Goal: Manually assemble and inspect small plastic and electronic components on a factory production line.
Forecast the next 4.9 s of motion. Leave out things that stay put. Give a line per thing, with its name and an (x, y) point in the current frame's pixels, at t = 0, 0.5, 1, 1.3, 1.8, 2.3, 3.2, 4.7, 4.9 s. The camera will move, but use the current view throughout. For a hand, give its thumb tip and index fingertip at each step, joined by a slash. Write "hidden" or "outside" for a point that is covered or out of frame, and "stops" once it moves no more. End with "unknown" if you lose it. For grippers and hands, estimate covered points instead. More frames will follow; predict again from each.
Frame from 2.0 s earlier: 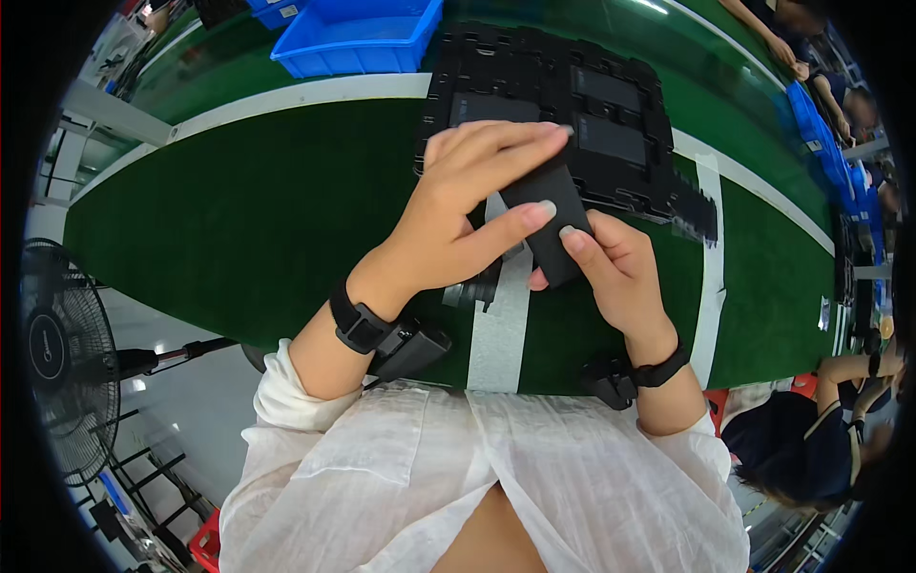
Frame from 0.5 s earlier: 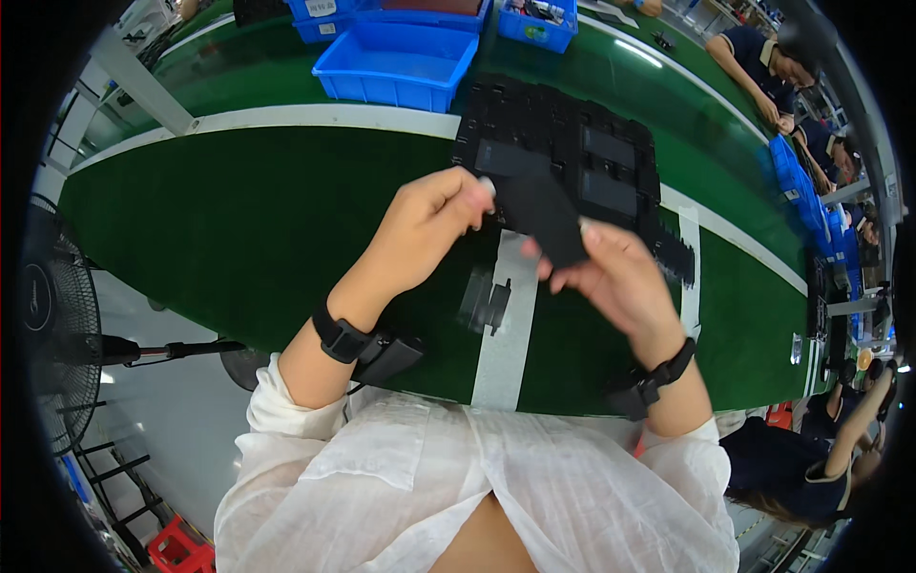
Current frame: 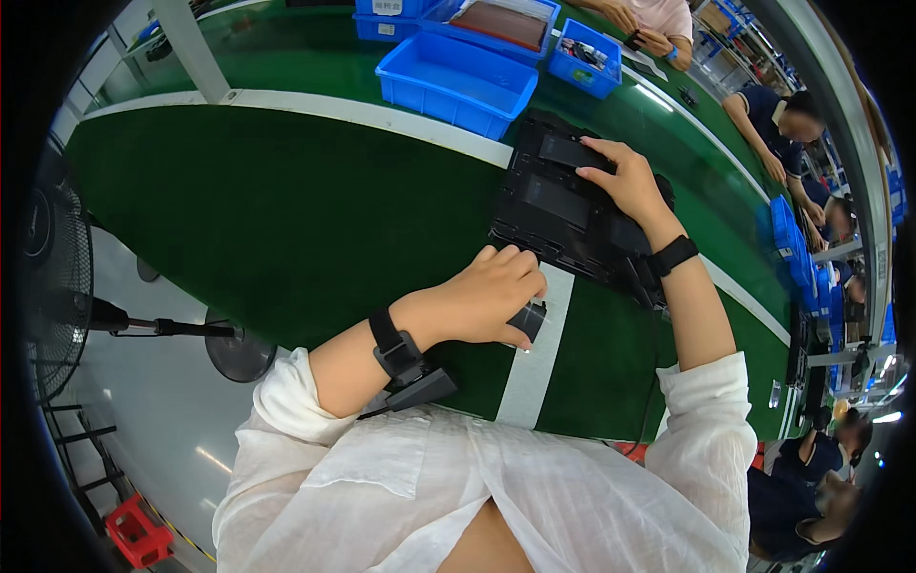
clear film with black adhesive strips: (528, 318) (541, 284) (554, 291) (553, 284) (549, 276) (538, 256) (548, 325) (539, 320) (541, 318)
left hand: (521, 344)/(535, 299) (550, 317)/(550, 266) (547, 278)/(549, 223) (546, 271)/(547, 221) (548, 268)/(542, 231) (536, 247)/(525, 213) (544, 316)/(558, 296) (536, 314)/(543, 275) (533, 307)/(538, 269)
right hand: (580, 172)/(585, 140) (577, 282)/(578, 278) (562, 277)/(578, 270) (572, 264)/(590, 257) (586, 257)/(600, 246) (585, 223)/(602, 219) (503, 70)/(501, 52) (652, 230)/(662, 248) (650, 237)/(658, 247)

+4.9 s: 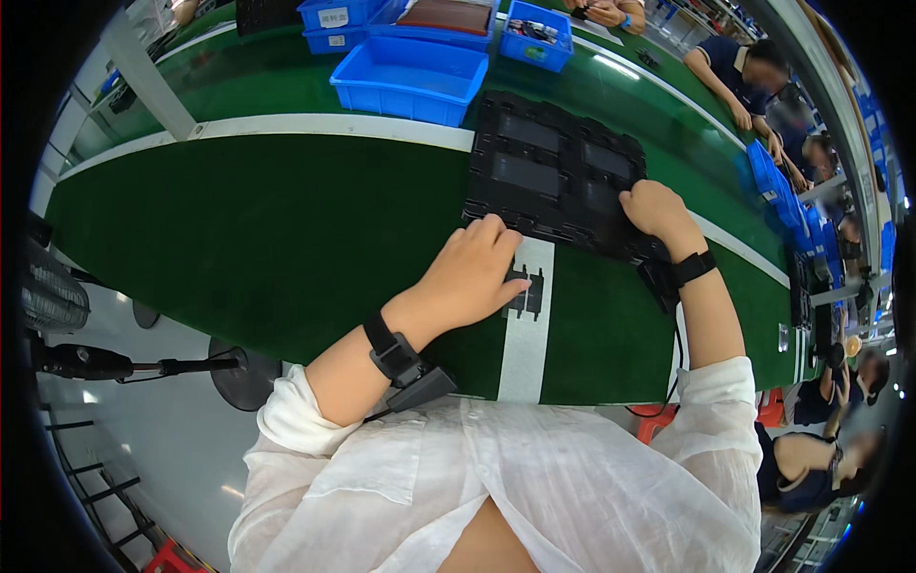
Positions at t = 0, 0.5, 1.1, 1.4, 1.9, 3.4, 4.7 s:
black rectangular battery: (605, 199) (624, 177) (576, 247) (577, 247) (568, 253) (572, 261) (567, 250)
left hand: (518, 284)/(516, 245) (551, 198)/(533, 173) (566, 239)/(588, 192) (569, 241)/(580, 179) (554, 249)/(556, 202) (560, 207)/(587, 215) (551, 229)/(573, 183)
right hand: (626, 198)/(636, 208) (628, 198)/(610, 197) (569, 268)/(598, 195) (568, 273)/(597, 201) (562, 281)/(579, 208) (559, 279)/(562, 246) (591, 261)/(538, 262)

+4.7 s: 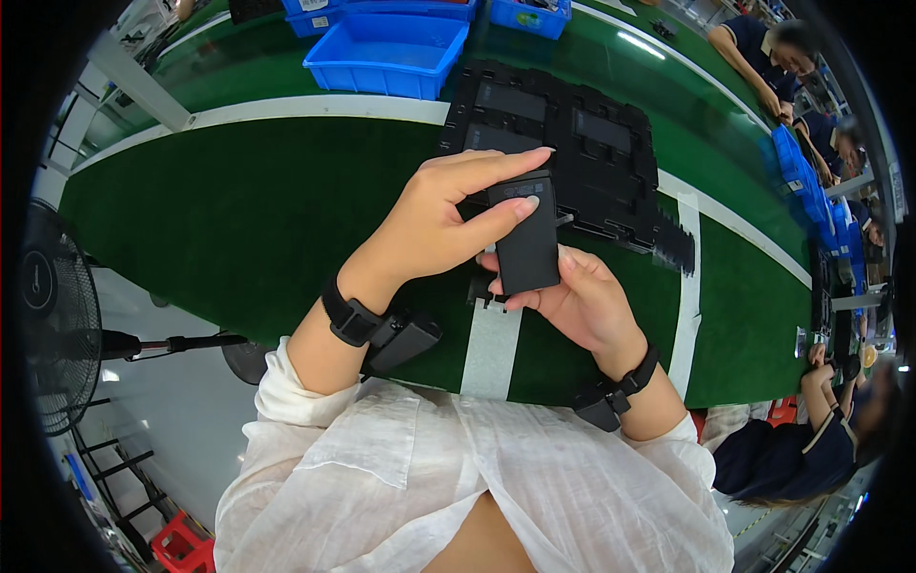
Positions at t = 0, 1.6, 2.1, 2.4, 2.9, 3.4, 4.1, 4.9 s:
black rectangular battery: (525, 235) (550, 306) (550, 305) (550, 304) (550, 303) (550, 295) (551, 235) (509, 230)
clear film with black adhesive strips: (484, 292) (493, 291) hidden hidden hidden (499, 281) (494, 292) (494, 292)
left hand: (520, 209)/(545, 156) (468, 313)/(503, 257) unknown
right hand: (568, 246)/(508, 246) (567, 336)/(557, 305) (567, 335)/(556, 303) (567, 335)/(557, 303) (567, 333)/(556, 301) (567, 328)/(557, 296) (594, 253)/(534, 242) (573, 227)/(564, 238)

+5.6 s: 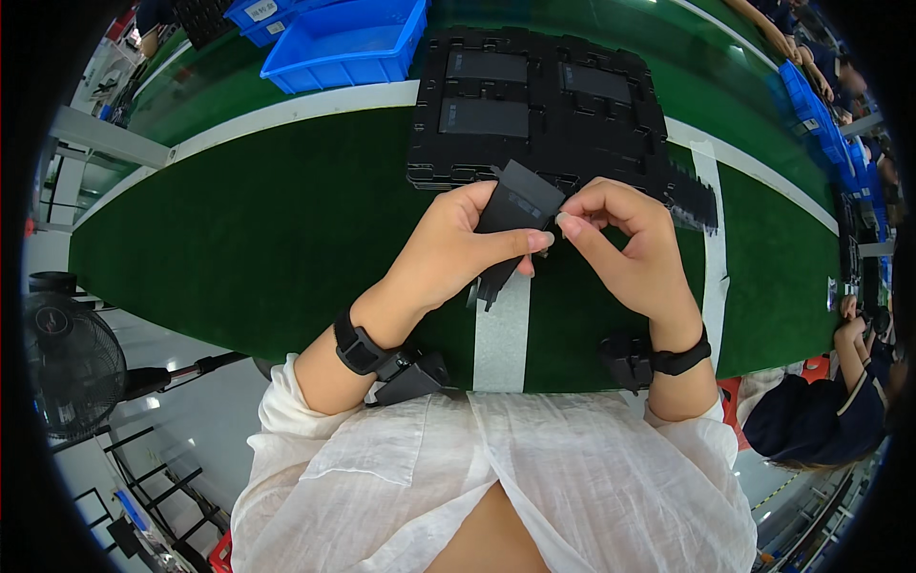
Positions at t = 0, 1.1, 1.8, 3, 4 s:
black rectangular battery: (508, 233) (518, 252) (488, 201) (527, 241) (528, 246)
left hand: (542, 240)/(540, 222) (547, 254)/(556, 240) (488, 155)/(512, 181) (521, 235)/(518, 226) (527, 248)/(509, 240)
right hand: (567, 221)/(569, 220) (563, 241)/(561, 239) (542, 215)/(543, 224) (596, 208)/(580, 212) (585, 232)/(593, 237)

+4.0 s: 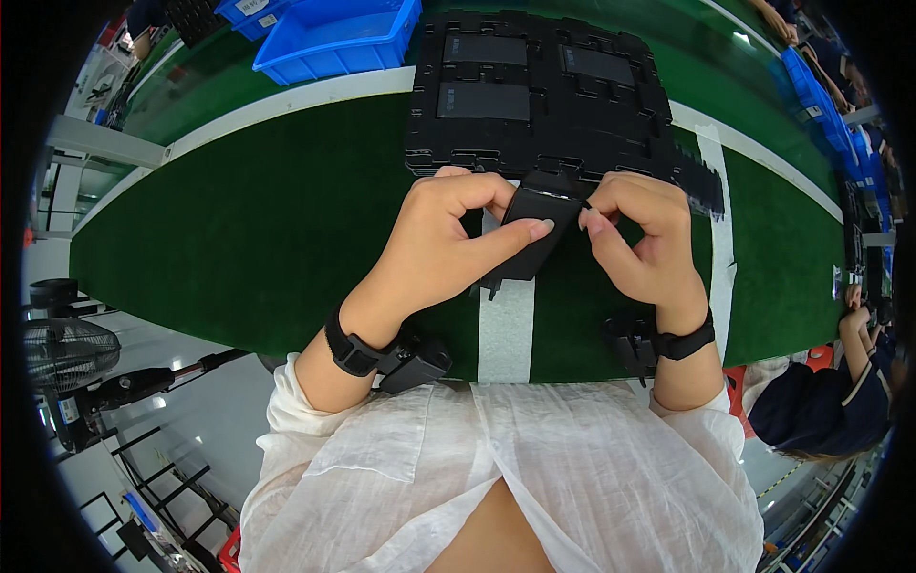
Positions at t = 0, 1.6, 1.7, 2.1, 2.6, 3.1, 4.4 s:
black rectangular battery: (532, 232) (520, 212) (519, 212) (527, 218) (538, 215) (518, 216) (606, 116)
clear film with black adhesive strips: (490, 285) (490, 285) (490, 285) (490, 285) (490, 285) (490, 285) (498, 221)
left hand: (532, 234)/(513, 226) (511, 176)/(541, 143) (510, 178)/(541, 146) (505, 202)/(529, 133) (548, 282)/(541, 147) (495, 153)/(497, 179) (505, 251)/(509, 186)
right hand: (591, 217)/(600, 222) (532, 237)/(512, 246) (531, 239)/(512, 248) (538, 243)/(528, 256) (550, 222)/(532, 243) (530, 243)/(532, 257) (627, 135)/(624, 101)

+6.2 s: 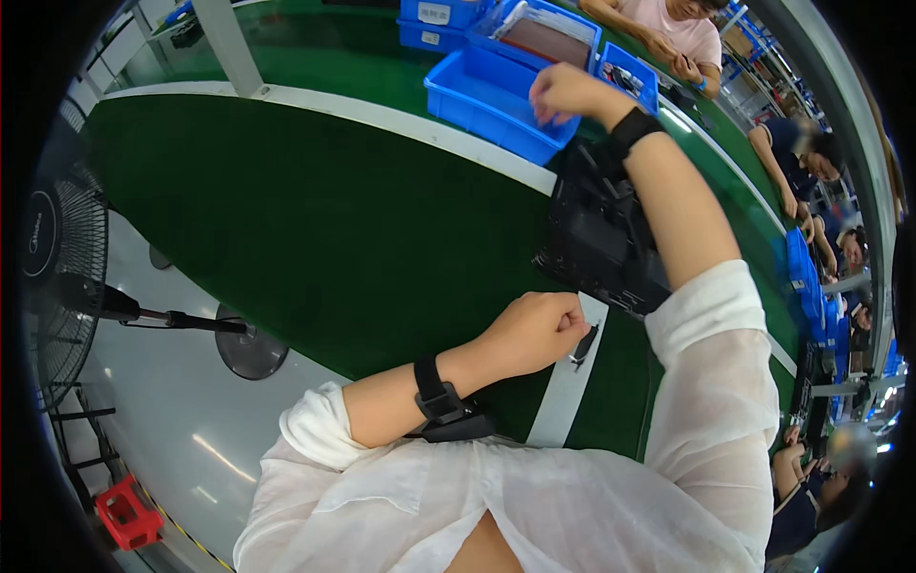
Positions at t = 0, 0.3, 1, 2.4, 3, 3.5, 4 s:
black rectangular battery: (672, 231) (672, 231) (678, 223) (627, 325) (638, 315) (637, 317) (626, 316)
left hand: (588, 328)/(576, 332) (588, 352)/(580, 350) (572, 323)/(572, 303) (622, 275)/(627, 280) (602, 252)/(636, 286) (612, 239)/(620, 266) (618, 262)/(613, 270)
right hand: (546, 101)/(543, 105) (695, 213)/(697, 217) (687, 212)/(684, 232) (603, 350)/(598, 343) (614, 332)/(601, 333) (609, 334)/(599, 330) (608, 337)/(599, 334)

